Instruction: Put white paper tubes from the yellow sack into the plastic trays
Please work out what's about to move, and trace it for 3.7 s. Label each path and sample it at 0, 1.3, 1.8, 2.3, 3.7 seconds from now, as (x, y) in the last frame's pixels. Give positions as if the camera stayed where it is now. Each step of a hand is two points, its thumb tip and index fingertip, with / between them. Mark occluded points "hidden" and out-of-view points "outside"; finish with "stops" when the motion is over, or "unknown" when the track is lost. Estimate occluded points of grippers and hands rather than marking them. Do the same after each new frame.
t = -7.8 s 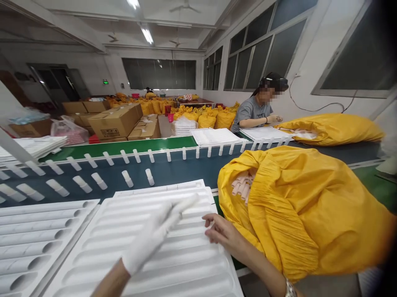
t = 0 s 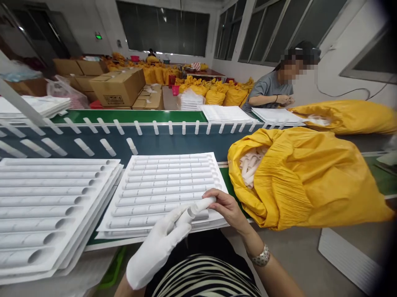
white printed tube shell: (187, 216) (230, 205) (183, 149) (167, 141) (196, 127)
white insert tube: (205, 203) (247, 200) (188, 142) (165, 134) (196, 120)
white insert tube: hidden hidden hidden (258, 161) (290, 141)
left hand: (194, 218)/(199, 202) (224, 210)/(230, 199) (189, 155)/(188, 156) (171, 139)/(168, 139) (236, 166)/(231, 176)
right hand: (209, 204)/(205, 198) (229, 207)/(228, 206) (244, 168)/(238, 168) (250, 171)/(248, 175) (251, 172)/(247, 168)

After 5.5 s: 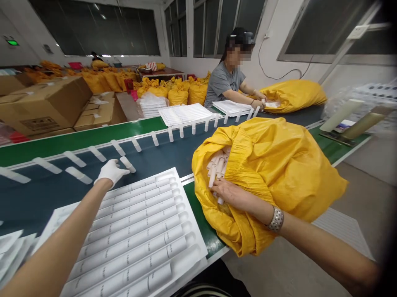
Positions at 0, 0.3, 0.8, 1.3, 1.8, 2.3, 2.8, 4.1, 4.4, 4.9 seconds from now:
white printed tube shell: (130, 167) (39, 201) stops
white insert tube: (125, 161) (51, 189) stops
white printed tube shell: hidden (157, 183) (162, 184) (182, 237) (177, 243) (176, 205) (134, 168) (74, 195) stops
white insert tube: hidden hidden (221, 195) (206, 232) (200, 247) (189, 202) (129, 161) (88, 181) stops
white printed tube shell: hidden hidden hidden hidden hidden hidden hidden (180, 234) (186, 240) (155, 180)
white insert tube: hidden hidden hidden hidden hidden hidden (215, 195) (210, 234) (208, 247) (163, 172)
left hand: (131, 163)/(126, 164) (161, 184)/(163, 183) (169, 184)/(170, 184) (189, 237)/(196, 223) (180, 244)/(189, 230) (172, 208)/(172, 209) (140, 162)/(136, 165) (190, 227)/(196, 222) (193, 236)/(200, 228) (164, 182)/(161, 182)
right hand: (215, 192)/(213, 197) (211, 189)/(212, 195) (224, 188)/(221, 181) (195, 240)/(196, 220) (200, 240)/(202, 227) (196, 216)/(192, 201) (215, 192)/(216, 199) (209, 217)/(206, 207) (200, 231)/(209, 224) (206, 194)/(206, 190)

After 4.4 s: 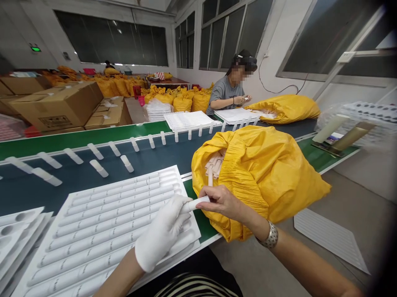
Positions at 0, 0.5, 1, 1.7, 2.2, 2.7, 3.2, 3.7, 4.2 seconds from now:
white printed tube shell: (184, 209) (160, 170) (145, 162) (99, 170) stops
white insert tube: (200, 202) (168, 163) (142, 155) (128, 154) stops
white printed tube shell: hidden hidden hidden (177, 181) (184, 208) (159, 168) (146, 157) (121, 164) (121, 164)
white insert tube: hidden hidden (204, 167) (202, 166) hidden (163, 160) (144, 150) (117, 157) (117, 157)
white printed tube shell: hidden hidden hidden hidden hidden hidden hidden (154, 172) (185, 188)
white insert tube: hidden hidden hidden hidden hidden hidden hidden (206, 169) (213, 178)
left hand: (189, 213)/(196, 208) (167, 173)/(165, 173) (147, 160)/(143, 157) (180, 190)/(184, 188) (189, 211)/(195, 206) (167, 176)/(165, 178) (149, 164)/(143, 162) (156, 174)/(157, 177) (182, 188)/(188, 187)
right hand: (196, 208)/(203, 206) (203, 184)/(203, 182) (206, 179)/(207, 186) (204, 184)/(199, 178) (200, 200)/(200, 200) (198, 178)/(196, 175) (214, 175)/(210, 178) (206, 179)/(206, 177) (200, 196)/(193, 184)

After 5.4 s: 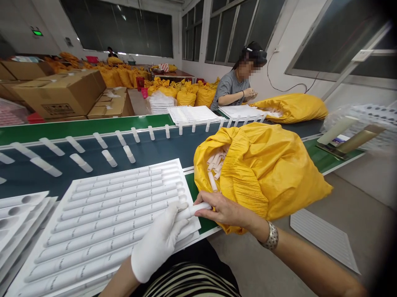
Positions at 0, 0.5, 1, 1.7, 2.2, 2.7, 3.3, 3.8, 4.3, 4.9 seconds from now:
white printed tube shell: (184, 214) (161, 159) (145, 150) (126, 150) stops
white insert tube: (201, 208) (168, 150) (142, 143) (135, 138) stops
white printed tube shell: hidden hidden hidden (168, 169) (188, 195) (196, 201) (148, 151) (143, 154) stops
white insert tube: hidden hidden (211, 171) (205, 168) (211, 188) (213, 197) (146, 144) (139, 146) stops
white printed tube shell: hidden hidden hidden hidden hidden hidden hidden (156, 173) (156, 174) (171, 190)
white insert tube: hidden hidden hidden hidden hidden hidden hidden (211, 164) (207, 171) (192, 182)
left hand: (187, 219)/(188, 210) (164, 166)/(162, 169) (149, 153)/(145, 153) (171, 170)/(173, 174) (196, 195)/(194, 202) (196, 209)/(198, 203) (153, 154)/(150, 156) (158, 171)/(157, 172) (160, 176)/(159, 181) (177, 187)/(178, 190)
right hand: (196, 215)/(198, 209) (206, 173)/(205, 174) (214, 177)/(215, 180) (205, 180)/(198, 173) (204, 198)/(201, 191) (197, 209)/(196, 200) (214, 173)/(214, 177) (209, 170)/(209, 171) (207, 176)/(205, 171) (190, 189)/(186, 180)

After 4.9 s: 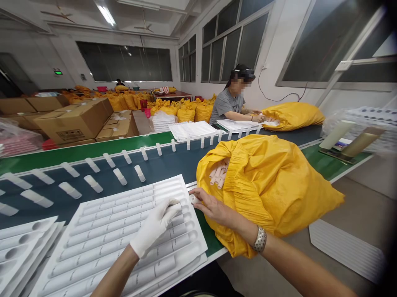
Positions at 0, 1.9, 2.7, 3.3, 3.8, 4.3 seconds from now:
white printed tube shell: (174, 209) (190, 216) (152, 163) (147, 173) stops
white insert tube: (194, 199) (202, 208) (150, 155) (144, 166) stops
white printed tube shell: hidden hidden hidden (160, 198) (178, 208) (193, 228)
white insert tube: hidden hidden hidden (208, 187) (198, 203) (209, 222)
left hand: (180, 205)/(181, 207) (196, 233)/(195, 223) (158, 167)/(156, 169) (163, 195)/(164, 195) (186, 205)/(188, 206) (202, 234)/(204, 207)
right hand: (194, 206)/(189, 197) (203, 225)/(204, 222) (215, 184)/(216, 188) (208, 190)/(205, 187) (195, 211)/(195, 201) (200, 238)/(199, 222)

